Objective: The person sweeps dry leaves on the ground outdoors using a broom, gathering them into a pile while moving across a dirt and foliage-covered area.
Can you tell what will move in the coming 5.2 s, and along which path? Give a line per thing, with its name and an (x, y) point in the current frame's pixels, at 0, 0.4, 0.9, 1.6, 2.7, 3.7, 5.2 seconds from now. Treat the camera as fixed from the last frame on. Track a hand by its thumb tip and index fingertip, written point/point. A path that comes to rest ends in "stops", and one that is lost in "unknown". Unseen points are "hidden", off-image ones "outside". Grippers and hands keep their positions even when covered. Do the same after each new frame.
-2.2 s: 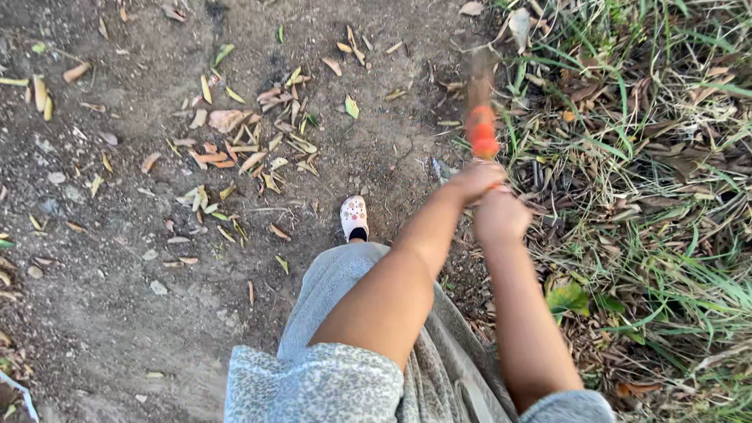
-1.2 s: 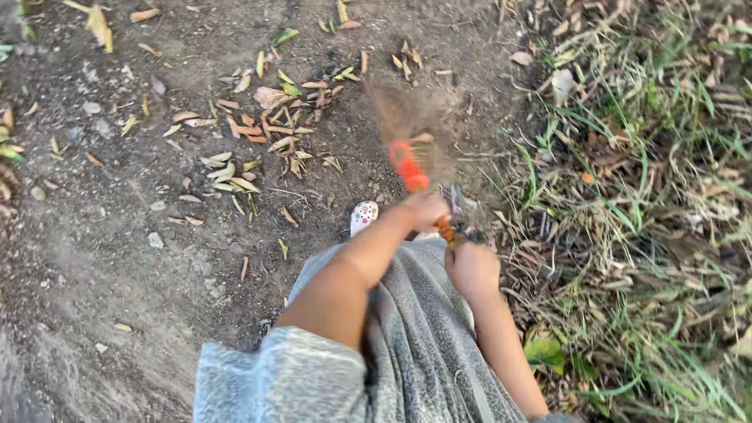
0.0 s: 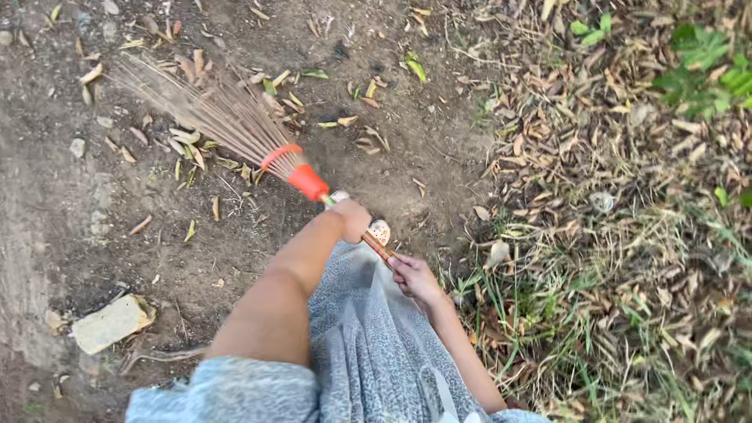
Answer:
stick broom with orange collar and handle: (307, 181) (469, 182) (305, 100) (363, 87) (210, 140) (125, 257) outside
dry fallen leaves: (200, 112) (181, 70) (174, 20) (186, 96) stops
left hand: (356, 236)/(354, 231) (524, 252)/(517, 242) (353, 162)/(349, 157) (409, 141)/(406, 136) (254, 88)/(226, 81) (179, 192)/(162, 198) outside
right hand: (393, 260)/(386, 257) (550, 265)/(551, 254) (394, 181)/(390, 175) (435, 137)/(434, 131) (232, 99)/(226, 103) (119, 260)/(121, 255) outside

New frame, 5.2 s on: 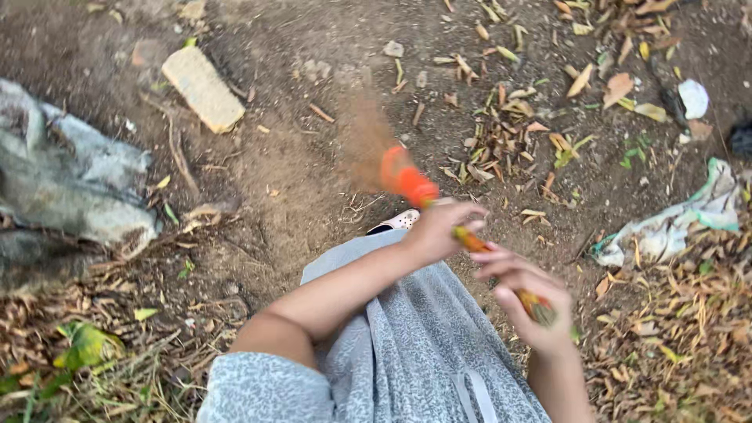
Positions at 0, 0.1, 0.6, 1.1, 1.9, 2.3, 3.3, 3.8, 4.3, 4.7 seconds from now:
stick broom with orange collar and handle: (414, 186) (393, 196) (616, 125) (577, 301) (666, 218) (670, 205) outside outside outside outside
dry fallen leaves: (511, 129) (511, 129) (636, 114) outside outside outside outside outside outside outside
left hand: (477, 229)/(479, 216) (450, 222)/(450, 207) (599, 165)/(598, 164) (539, 328)/(544, 329) (576, 268)/(581, 277) (578, 226)/(585, 223) (611, 413)/(609, 402) (669, 261)/(667, 258) (747, 418)/(746, 413) (739, 329)/(735, 327)
right hand: (487, 287)/(486, 287) (468, 267)/(467, 267) (554, 221)/(560, 217) (603, 285)/(600, 296) (741, 349)/(707, 339) (666, 258)/(654, 256) outside (736, 363)/(725, 351) outside outside

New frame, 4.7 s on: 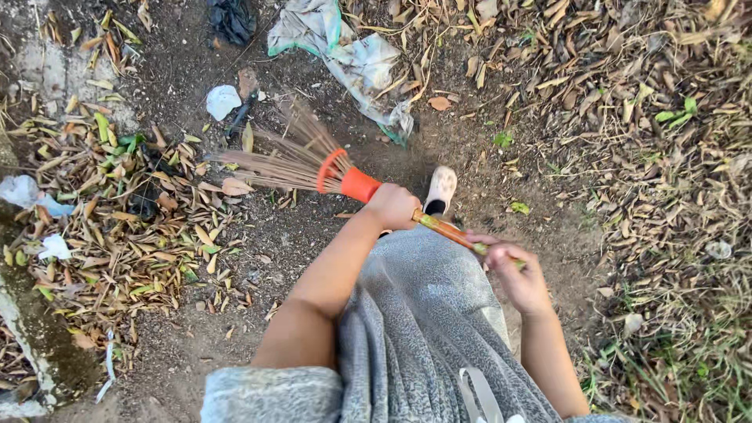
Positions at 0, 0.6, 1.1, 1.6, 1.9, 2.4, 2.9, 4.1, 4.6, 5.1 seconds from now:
stick broom with orange collar and handle: (358, 184) (524, 66) (464, 29) outside outside outside outside outside outside outside
crumpled black plastic bag: (231, 18) (231, 18) (231, 18) (231, 18) (231, 18) (231, 18) (231, 18) (231, 18) (231, 18) outside
torn white sack with green trim: (347, 61) (347, 61) outside outside outside (338, 48) stops
left hand: (419, 223)/(418, 217) (538, 120)/(531, 117) (525, 84)/(521, 79) (489, 18)/(481, 24) (416, 15)/(418, 4) outside outside outside outside outside
right hand: (492, 258)/(485, 269) (552, 120)/(547, 117) (698, 19)/(669, 47) outside outside outside outside outside outside outside

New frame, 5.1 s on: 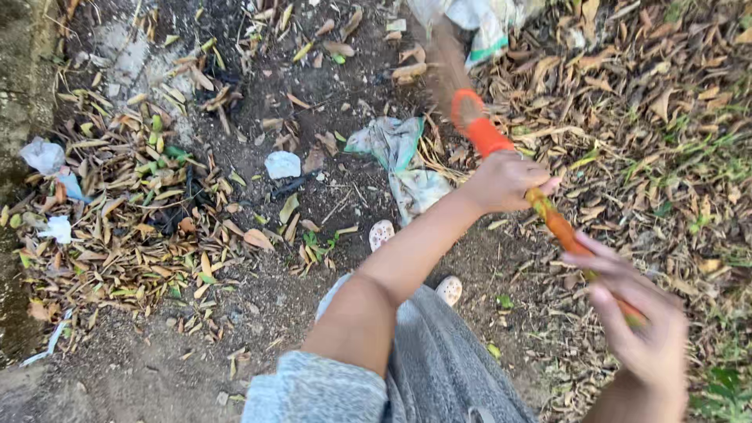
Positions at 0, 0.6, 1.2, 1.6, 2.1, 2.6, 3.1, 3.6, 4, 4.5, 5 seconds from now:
stick broom with orange collar and handle: (488, 139) (361, 203) (477, 210) (473, 254) (518, 202) (621, 258) (607, 155) (750, 123) (584, 144) outside (532, 165)
dry fallen leaves: (147, 217) (173, 221) (146, 206) stops
left hand: (544, 187)/(533, 183) (422, 239)/(420, 235) (492, 259)/(487, 255) (531, 321)/(543, 308) (524, 258)/(523, 254) (680, 347)/(659, 333) (611, 210)/(609, 207) outside (620, 201)/(612, 189) outside (567, 215)/(559, 207)
right hand: (584, 283)/(572, 283) (515, 291)/(500, 299) (505, 319)/(498, 317) outside (547, 309)/(542, 304) outside (737, 251)/(715, 246) outside outside outside (720, 250)/(706, 263)

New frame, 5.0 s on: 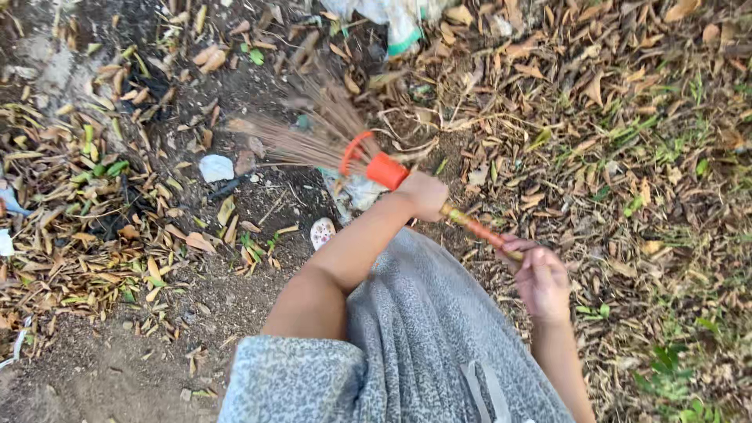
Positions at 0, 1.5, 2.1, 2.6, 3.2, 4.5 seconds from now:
stick broom with orange collar and handle: (387, 172) (242, 220) (287, 232) (151, 189) (107, 97) outside
dry fallen leaves: (94, 223) (94, 223) (94, 223) (94, 223) outside outside
left hand: (436, 216)/(429, 209) (325, 256)/(326, 249) (338, 275)/(336, 266) (274, 204)/(272, 192) (215, 136)/(209, 133) outside
right hand: (535, 251)/(523, 264) (398, 349)/(401, 318) (309, 346)/(311, 342) (224, 319)/(237, 318) (174, 138)/(186, 151) outside

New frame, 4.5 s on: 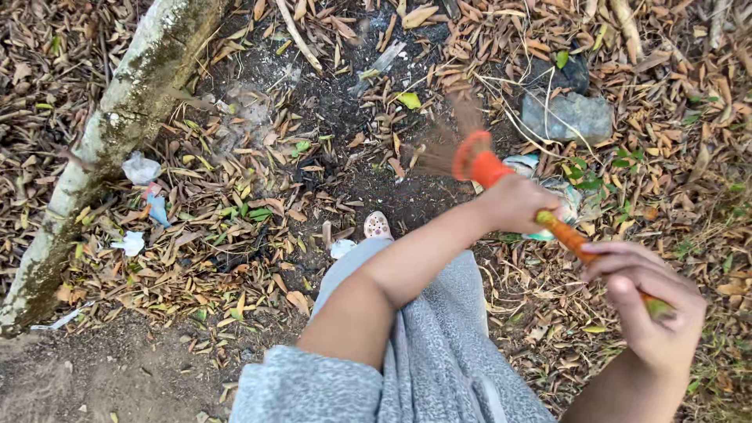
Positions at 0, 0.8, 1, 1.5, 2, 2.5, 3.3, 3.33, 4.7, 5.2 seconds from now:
stick broom with orange collar and handle: (490, 172) (384, 99) (448, 54) (538, 4) (416, 17) (460, 23) (324, 257) (328, 285) outside (260, 420)
dry fallen leaves: (217, 223) (244, 160) (252, 144) (252, 144) (263, 123) (248, 219) (248, 219) (248, 219) (248, 219) (199, 360)
left hand: (539, 223)/(543, 214) (443, 145)/(435, 141) (511, 108)/(510, 103) (585, 59)/(586, 53) (481, 66)/(475, 64) (520, 58)/(518, 54) (380, 180)/(373, 194) (376, 208)/(367, 218) (353, 382)/(347, 383) (291, 349)/(291, 350)
right hand: (603, 272)/(591, 282) (535, 124)/(532, 146) (652, 68)/(636, 91) (630, 14)/(624, 27) (593, 23)/(583, 45) (581, 23)/(578, 34) (466, 131)/(462, 132) (430, 178)/(430, 178) outside outside

